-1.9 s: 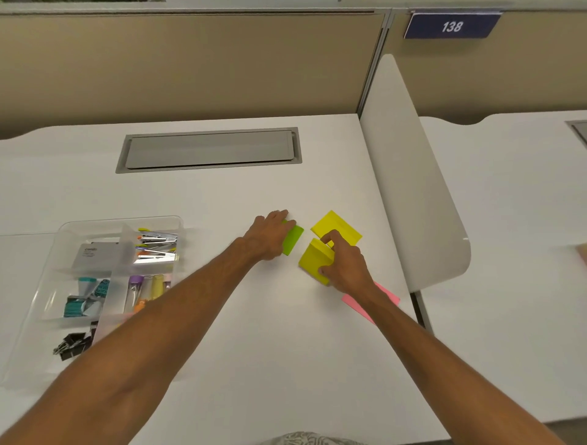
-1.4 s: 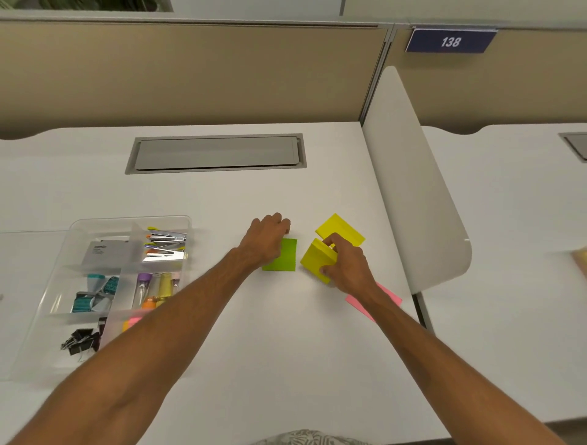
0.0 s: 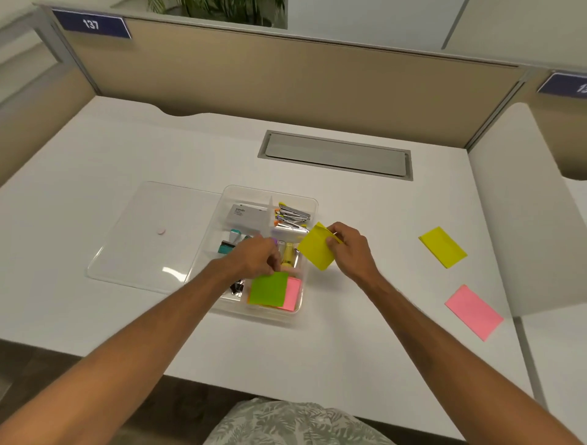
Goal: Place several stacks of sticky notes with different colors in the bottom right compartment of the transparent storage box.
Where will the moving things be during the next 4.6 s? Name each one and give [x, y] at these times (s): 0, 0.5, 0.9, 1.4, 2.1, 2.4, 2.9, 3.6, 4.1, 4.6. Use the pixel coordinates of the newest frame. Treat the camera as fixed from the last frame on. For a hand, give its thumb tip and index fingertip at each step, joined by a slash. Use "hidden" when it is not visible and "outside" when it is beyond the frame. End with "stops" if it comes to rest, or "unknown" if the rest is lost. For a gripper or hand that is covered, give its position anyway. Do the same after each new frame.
square yellow sticky note pad: [318, 246] [295, 262] [279, 290] [285, 293] stops
rectangular yellow sticky note pad: [443, 247] [443, 247] [443, 247] [443, 247] [443, 247] [443, 247] [443, 247] [448, 255] [400, 238] [283, 259]
pink sticky note pad: [474, 312] [474, 312] [474, 312] [474, 312] [474, 312] [474, 312] [472, 311] [486, 300] [452, 277] [361, 262]
left hand: [270, 274]/[278, 270] [270, 264]/[271, 262] [258, 255]/[261, 257] [275, 244]/[282, 239] [385, 254]/[391, 246] [419, 265]/[424, 257] [437, 255]/[441, 246] [440, 257]/[453, 236] [403, 220]/[407, 221] [288, 244]/[295, 244]
right hand: [332, 240]/[324, 239] [308, 255]/[302, 252] [291, 273]/[280, 274] [291, 276]/[287, 263] [428, 292]/[434, 276] [480, 322]/[487, 304] [496, 317]/[493, 299] [506, 309]/[502, 291] [466, 274]/[464, 269] [376, 255]/[370, 253]

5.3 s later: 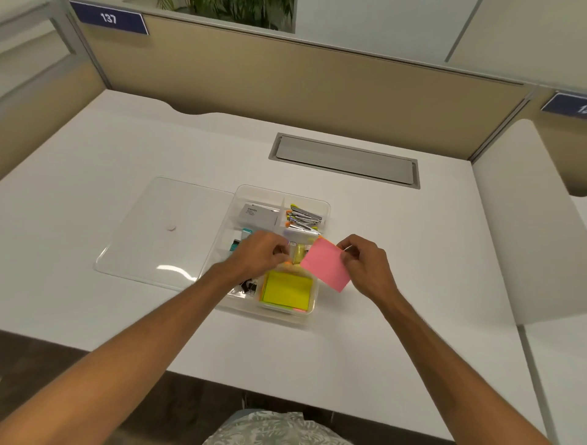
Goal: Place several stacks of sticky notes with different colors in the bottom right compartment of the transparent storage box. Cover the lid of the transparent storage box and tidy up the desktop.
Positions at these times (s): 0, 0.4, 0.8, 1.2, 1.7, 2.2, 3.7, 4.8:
pink sticky note pad: [327, 263] [286, 283] [283, 291] stops
transparent plastic box lid: [171, 229] [171, 229] [171, 229] [171, 229] [171, 229] [177, 233] [237, 180] [273, 247]
left hand: [288, 258]/[286, 259] [248, 246]/[250, 249] [233, 247]/[235, 248] [219, 233]/[219, 226] [158, 221]/[155, 208] [119, 234]/[113, 222] [215, 159]/[217, 152] [215, 259]/[210, 243]
right hand: [350, 259]/[337, 255] [301, 272]/[288, 269] [292, 276]/[288, 266] [273, 244]/[272, 235] [204, 224]/[209, 214] [165, 251]/[184, 235] [243, 193]/[253, 183] [310, 288]/[321, 271]

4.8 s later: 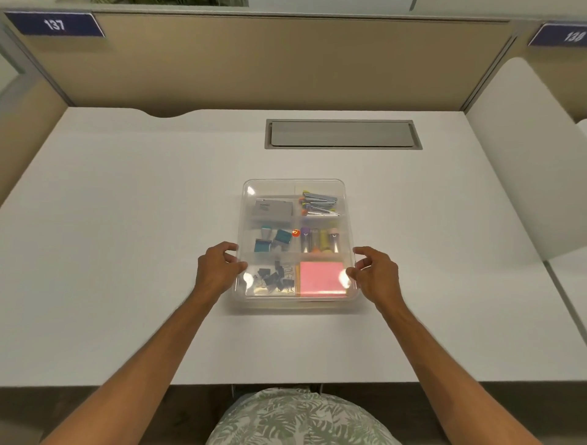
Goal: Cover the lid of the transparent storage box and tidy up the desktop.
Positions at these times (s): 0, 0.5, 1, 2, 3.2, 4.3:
left hand: [247, 263]/[236, 248] [248, 266]/[234, 237] [265, 213]/[245, 191] [276, 202]/[261, 175] [273, 255]/[262, 226] [272, 209]/[252, 185]
right hand: [348, 271]/[354, 252] [347, 271]/[357, 243] [324, 217]/[343, 195] [304, 199]/[319, 173] [315, 246]/[323, 225] [323, 209]/[342, 186]

